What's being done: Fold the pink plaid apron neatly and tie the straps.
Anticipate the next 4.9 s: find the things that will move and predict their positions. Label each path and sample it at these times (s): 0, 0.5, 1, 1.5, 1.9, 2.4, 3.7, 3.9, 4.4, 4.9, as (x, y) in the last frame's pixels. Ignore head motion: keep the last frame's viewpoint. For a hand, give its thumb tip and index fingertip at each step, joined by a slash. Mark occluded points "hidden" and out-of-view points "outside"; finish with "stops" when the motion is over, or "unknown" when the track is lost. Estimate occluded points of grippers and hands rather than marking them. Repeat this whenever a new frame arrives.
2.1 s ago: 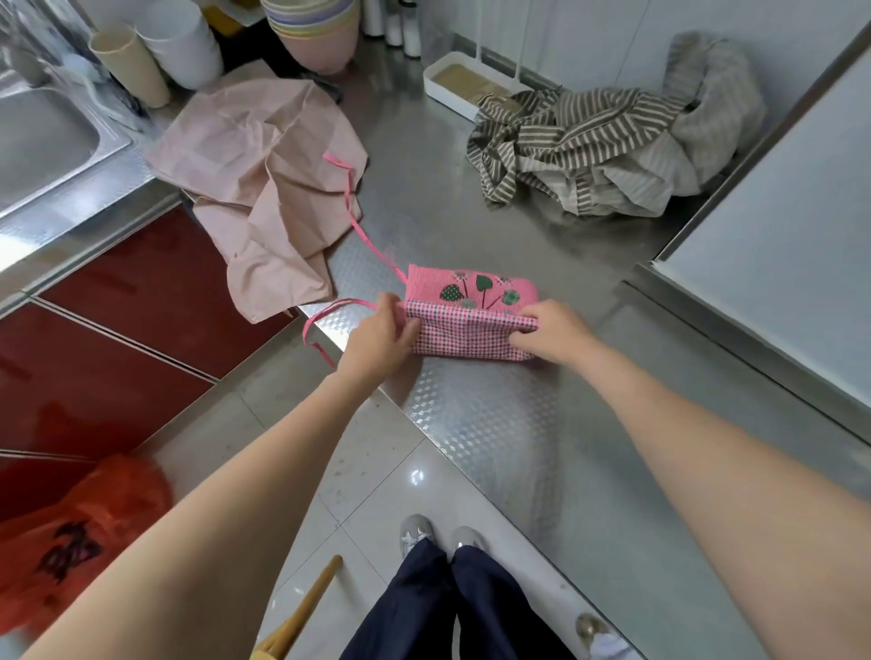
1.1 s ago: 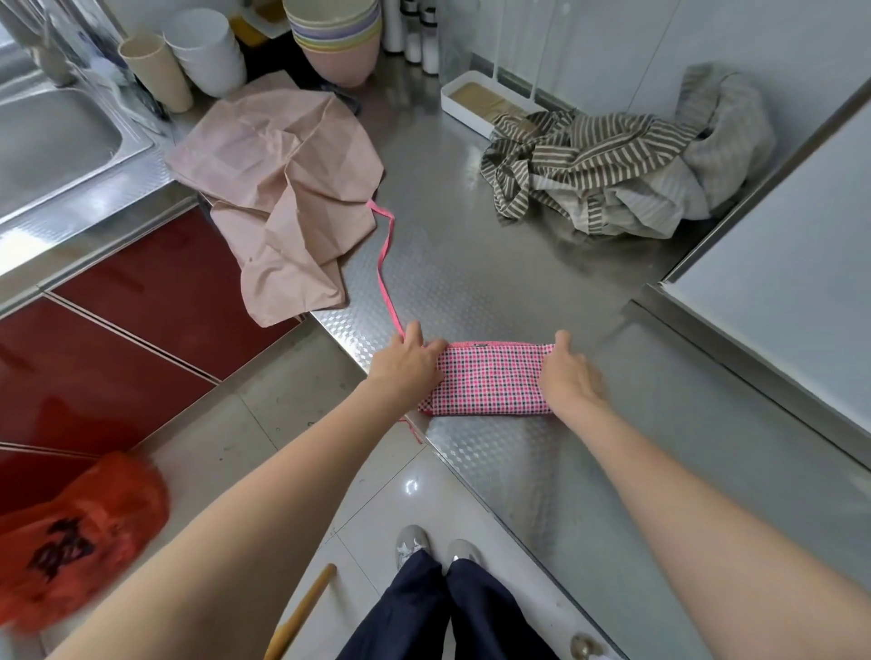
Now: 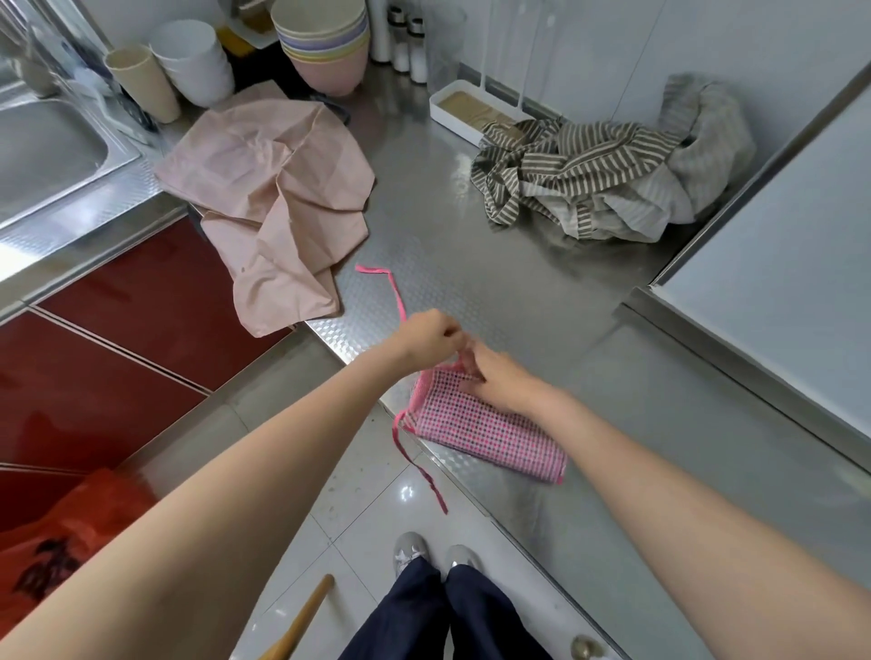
pink plaid apron: (487, 429) (497, 378) (534, 394) (506, 403) (507, 409) (499, 424) (493, 363) (475, 340) (486, 355) (464, 347)
left hand: (459, 329)/(451, 346) (461, 388)/(464, 409) (457, 357)/(474, 363) (488, 333)/(499, 332) (468, 384)/(468, 358) (457, 397)/(463, 384) (436, 359)/(462, 350) (425, 340)/(448, 328) (432, 348)/(458, 338) (425, 335)/(439, 328)
right hand: (459, 383)/(457, 360) (497, 333)/(483, 323) (497, 360)/(485, 368) (476, 381)/(468, 374) (478, 362)/(471, 375) (555, 322)/(553, 307) (534, 398)/(526, 393) (512, 428)/(508, 441) (564, 303)/(560, 303) (496, 369)/(499, 380)

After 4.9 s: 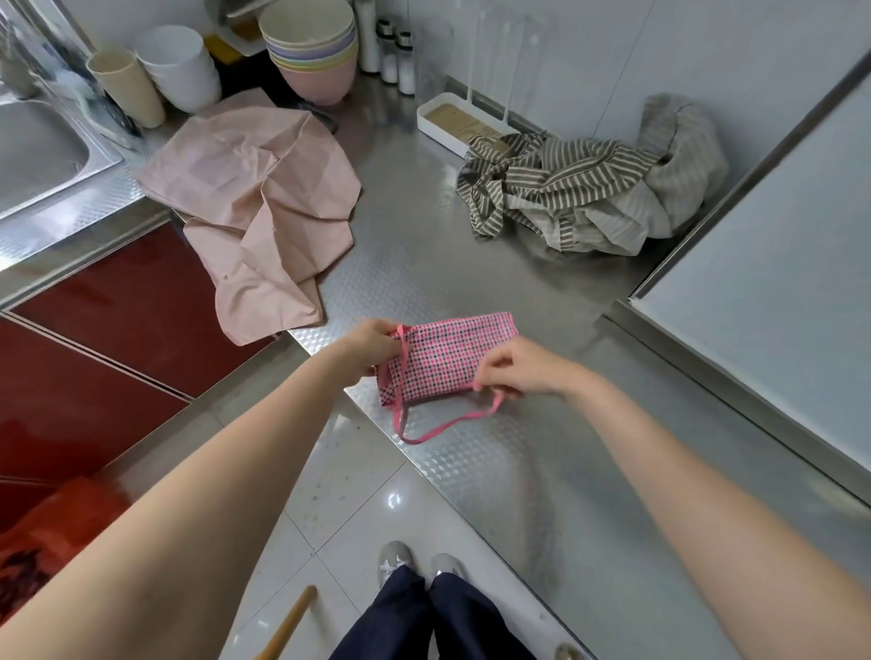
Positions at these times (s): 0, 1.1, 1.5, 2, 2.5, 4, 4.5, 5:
pink plaid apron: (446, 358) (504, 288) (484, 343) (489, 436) (490, 447) (488, 418) (493, 418) (496, 421)
left hand: (408, 346)/(422, 338) (473, 319)/(472, 354) (442, 341)/(444, 347) (458, 411)/(457, 401) (468, 420)/(456, 420) (472, 368)/(467, 389) (472, 377)/(464, 389) (477, 385)/(482, 390)
right hand: (477, 381)/(480, 392) (512, 255)/(502, 259) (473, 305)/(498, 311) (463, 398)/(472, 407) (457, 349)/(457, 356) (471, 368)/(470, 373) (473, 376)/(466, 377) (481, 373)/(476, 372)

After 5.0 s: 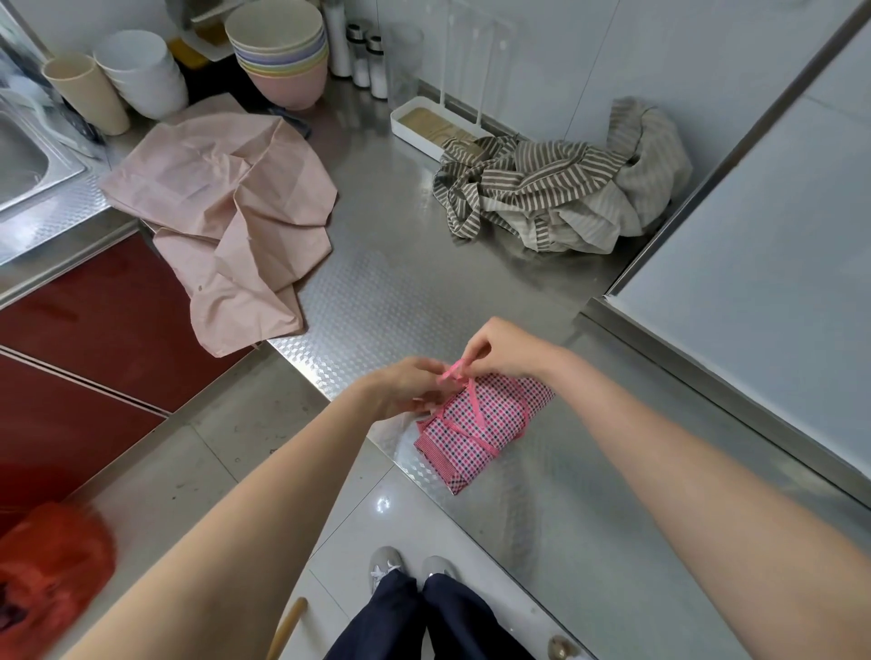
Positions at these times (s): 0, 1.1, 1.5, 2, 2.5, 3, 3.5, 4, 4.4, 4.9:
left hand: (461, 386)/(466, 391) (445, 367)/(451, 374) (440, 372)/(448, 367) (457, 329)/(464, 342) (469, 365)/(484, 361) (468, 356)/(466, 372) (456, 367)/(459, 372) (465, 350)/(468, 361) (461, 352)/(464, 363) (459, 358)/(468, 370)
right hand: (464, 375)/(459, 374) (453, 355)/(458, 350) (452, 355)/(460, 350) (456, 357)/(458, 360) (465, 351)/(463, 347) (466, 351)/(463, 344) (464, 375)/(458, 362) (474, 355)/(468, 356) (461, 343)/(464, 360) (472, 340)/(464, 351)

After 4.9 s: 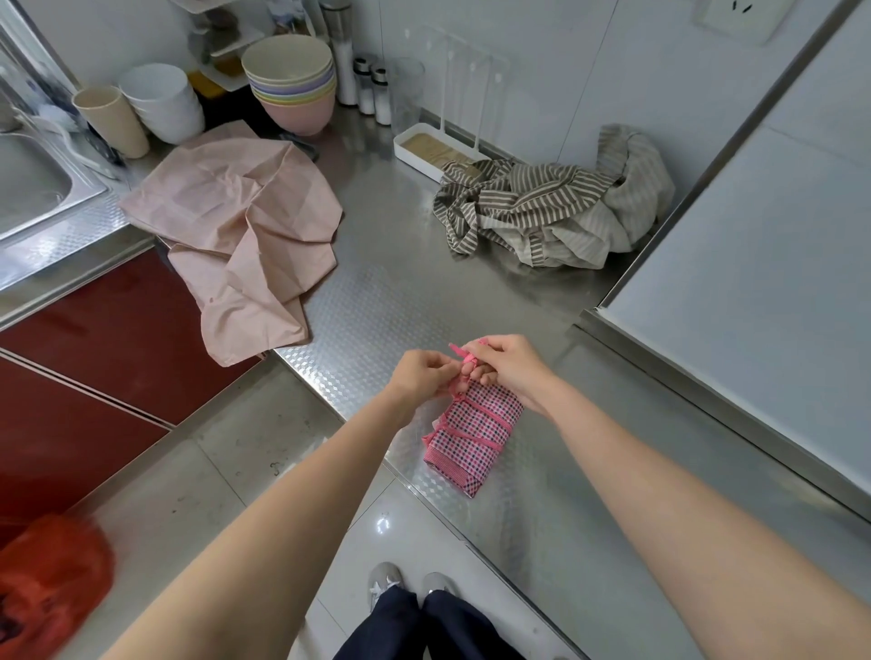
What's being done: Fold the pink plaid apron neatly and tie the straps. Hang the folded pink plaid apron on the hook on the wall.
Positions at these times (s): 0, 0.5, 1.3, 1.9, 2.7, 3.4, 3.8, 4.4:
pink plaid apron: (479, 425) (476, 422) (474, 416) (500, 364) hidden hidden hidden hidden
left hand: (456, 366)/(465, 377) (457, 354)/(463, 373) (450, 339)/(450, 357) (482, 354)/(475, 343) unknown
right hand: (469, 348)/(461, 358) (461, 347)/(464, 347) (448, 382)/(457, 363) (505, 292)/(509, 278) unknown

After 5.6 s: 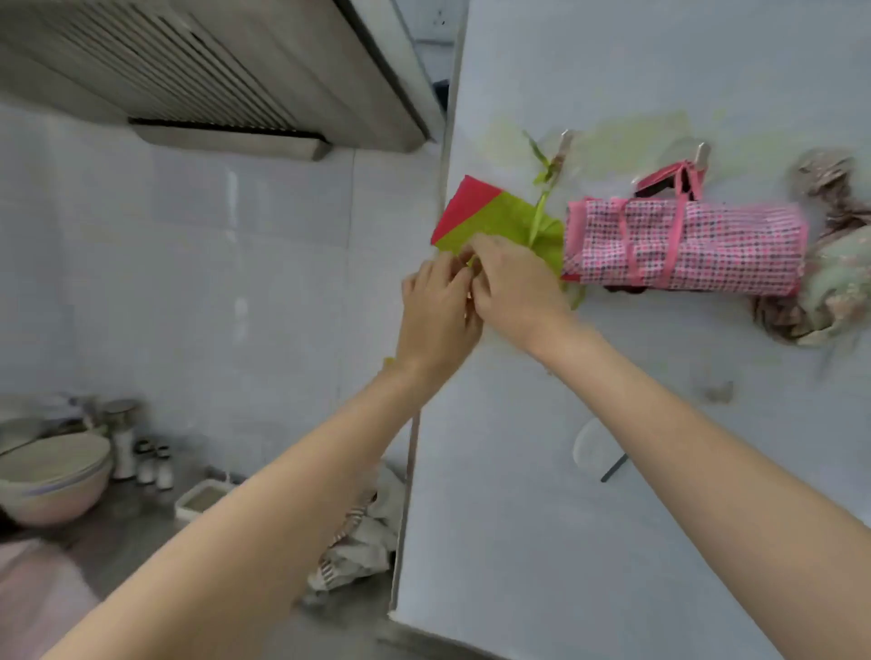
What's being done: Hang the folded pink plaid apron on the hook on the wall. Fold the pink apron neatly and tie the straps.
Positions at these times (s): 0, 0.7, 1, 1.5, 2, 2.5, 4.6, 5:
pale pink apron with blue straps: (38, 599) outside outside outside outside (2, 343) outside outside
left hand: (472, 298)/(474, 290) outside outside outside outside outside (56, 385)/(63, 389) outside/(43, 346)
right hand: (480, 268)/(465, 252) outside outside (27, 350)/(49, 342) (157, 232)/(156, 228) (209, 278)/(214, 277) (202, 312)/(201, 303) (96, 531)/(117, 510)

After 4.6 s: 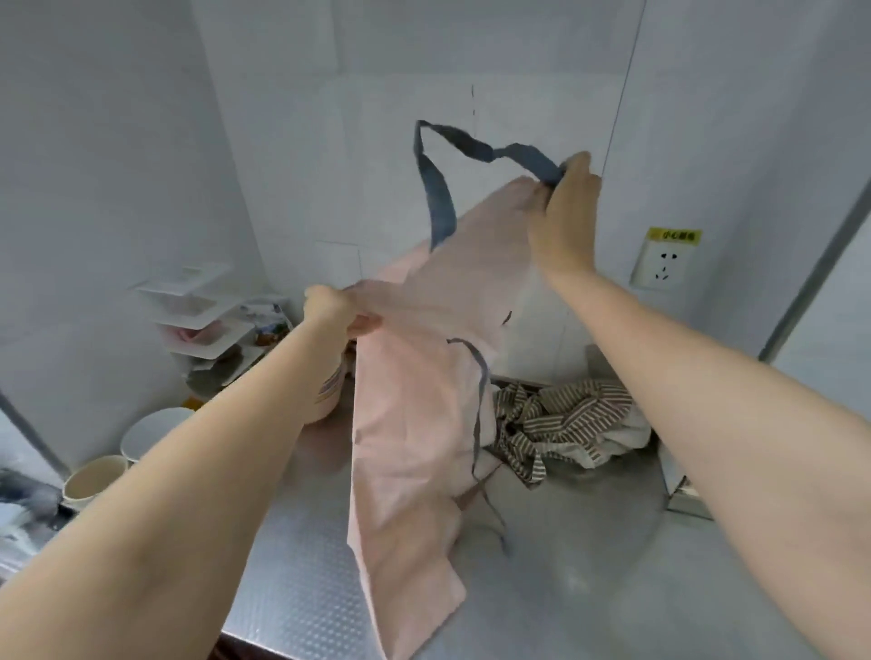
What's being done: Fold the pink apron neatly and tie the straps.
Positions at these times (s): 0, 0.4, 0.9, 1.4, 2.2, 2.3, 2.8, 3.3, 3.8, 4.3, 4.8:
pale pink apron with blue straps: (429, 381) (359, 407) (337, 402) (434, 371) (445, 374) (436, 389) (435, 384) (414, 341) (437, 343) (377, 397) (338, 380)
left hand: (358, 302)/(351, 306) (315, 272)/(350, 260) (259, 237)/(314, 224) (247, 319)/(259, 299) (322, 359)/(332, 299) (407, 332)/(392, 290) (357, 310)/(368, 312) (313, 302)/(319, 312) (323, 310)/(335, 329) (293, 206)/(323, 218) (270, 195)/(308, 204)
right hand: (551, 193)/(547, 182) (488, 449)/(467, 424) (412, 386)/(424, 374) (513, 252)/(504, 244) (535, 242)/(519, 237) (497, 258)/(485, 273) (521, 283)/(520, 284) (488, 122)/(464, 103) (504, 244)/(509, 239) (491, 278)/(494, 289) (401, 255)/(410, 281)

